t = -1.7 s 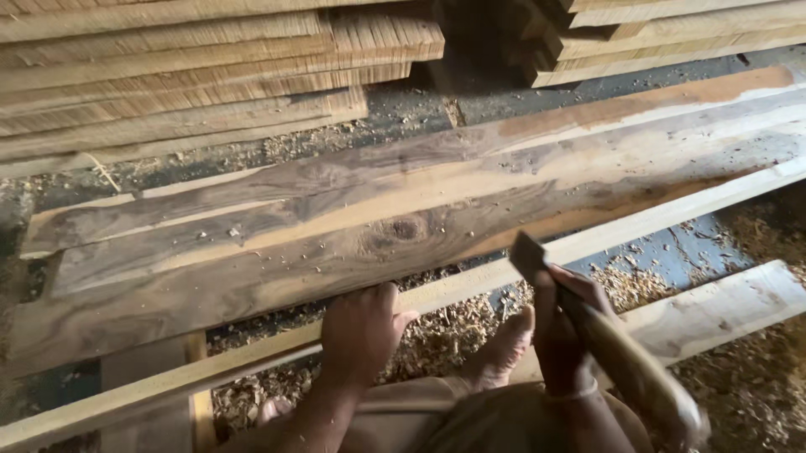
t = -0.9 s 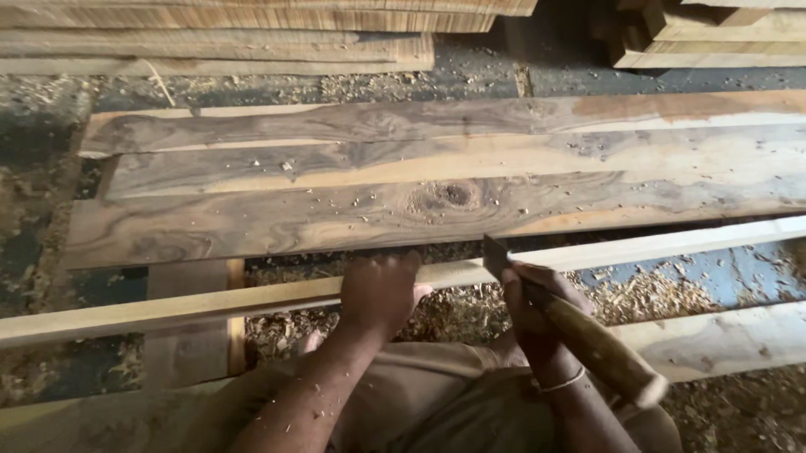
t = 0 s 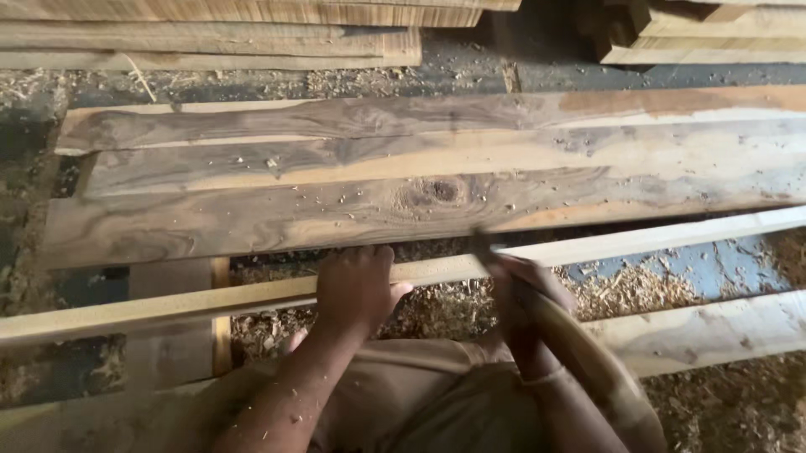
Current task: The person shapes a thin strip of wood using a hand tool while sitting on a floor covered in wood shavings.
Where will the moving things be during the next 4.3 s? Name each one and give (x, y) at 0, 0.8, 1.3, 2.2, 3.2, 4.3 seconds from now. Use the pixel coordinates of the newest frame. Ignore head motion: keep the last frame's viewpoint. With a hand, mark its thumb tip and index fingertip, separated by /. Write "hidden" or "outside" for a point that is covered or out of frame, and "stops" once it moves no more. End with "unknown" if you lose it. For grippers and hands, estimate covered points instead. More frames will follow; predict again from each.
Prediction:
wide chisel with wooden handle: (562, 335) (562, 318) (575, 331) (552, 313) (497, 329) (617, 316)
long thin pale wooden strip: (409, 273) (408, 279) (409, 276) (395, 273) (377, 286) (410, 280)
left hand: (410, 288)/(384, 263) (410, 296)/(380, 272) (414, 291)/(385, 275) (396, 281)/(371, 272) (374, 294)/(349, 278) (394, 286)/(386, 271)
right hand: (512, 273)/(519, 263) (507, 267)/(517, 259) (510, 277)/(518, 269) (498, 271)/(504, 260) (461, 296)/(470, 283) (545, 270)/(554, 262)

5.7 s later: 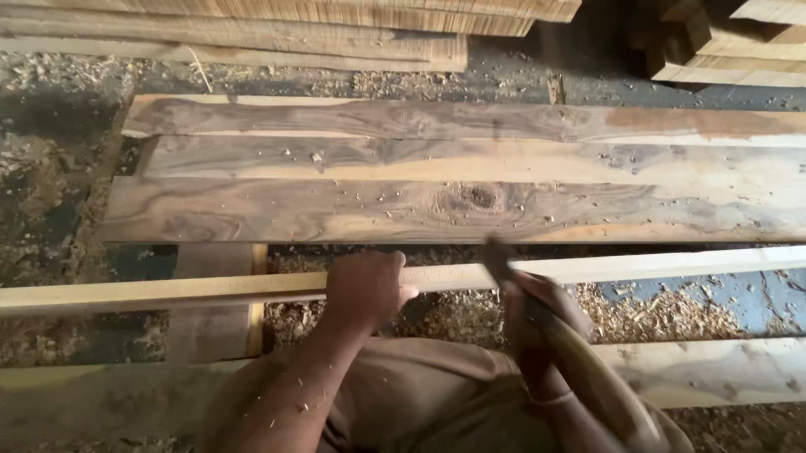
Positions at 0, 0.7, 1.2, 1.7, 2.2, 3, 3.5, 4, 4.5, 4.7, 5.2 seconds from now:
wide chisel with wooden handle: (569, 349) (581, 341) (561, 351) (553, 344) (548, 345) (566, 337) (580, 342) (577, 330) (607, 340) (587, 338) (624, 343)
long thin pale wooden strip: (416, 278) (418, 271) (416, 274) (416, 272) (420, 277) (427, 275) (430, 272) (439, 279) (439, 274) (439, 273) (444, 267)
left hand: (416, 295)/(396, 276) (418, 287)/(396, 270) (416, 285)/(397, 276) (422, 290)/(398, 275) (421, 275)/(404, 269) (423, 281)/(409, 266) (433, 286)/(411, 268) (441, 293)/(420, 265) (439, 286)/(418, 273) (442, 285)/(420, 269) (442, 281)/(421, 259)
right hand: (518, 290)/(530, 284) (509, 278)/(519, 269) (500, 304)/(511, 291) (502, 290)/(514, 281) (500, 292)/(509, 281) (507, 293)/(516, 283) (517, 290)/(527, 282) (519, 282)/(531, 276) (546, 291)/(558, 285) (527, 278)/(540, 277) (554, 280)/(565, 274)

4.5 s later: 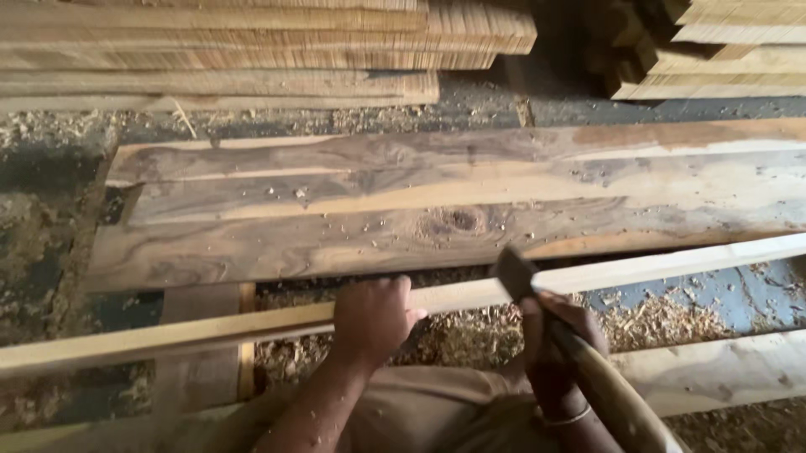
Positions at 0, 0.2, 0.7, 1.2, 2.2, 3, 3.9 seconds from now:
wide chisel with wooden handle: (584, 355) (566, 354) (599, 357) (591, 365) (563, 370) (586, 355) (590, 371)
left hand: (421, 311)/(400, 299) (424, 310)/(402, 295) (424, 306)/(402, 285) (418, 311)/(401, 290) (425, 315)/(400, 302) (423, 311)/(401, 299) (385, 326)/(366, 287)
right hand: (523, 310)/(534, 303) (505, 298)/(517, 296) (529, 298)/(539, 292) (529, 310)/(536, 301) (518, 310)/(529, 306) (519, 299)/(531, 290) (526, 311)/(539, 306)

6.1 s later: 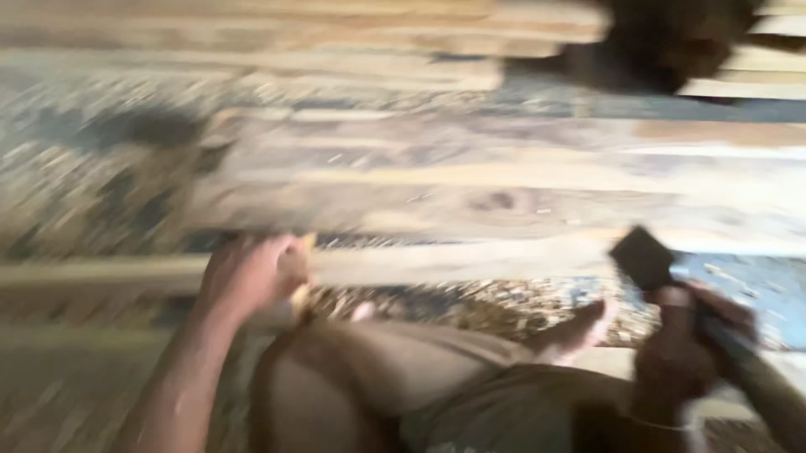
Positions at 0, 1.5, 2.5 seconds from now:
wide chisel with wooden handle: (718, 337) (749, 368) (742, 375)
long thin pale wooden strip: (327, 266) (393, 284) (399, 291)
left hand: (317, 280)/(301, 253) (497, 302)/(482, 274) (507, 306)/(493, 269)
right hand: (698, 321)/(715, 317) (665, 308)/(673, 301) (660, 303)/(674, 297)

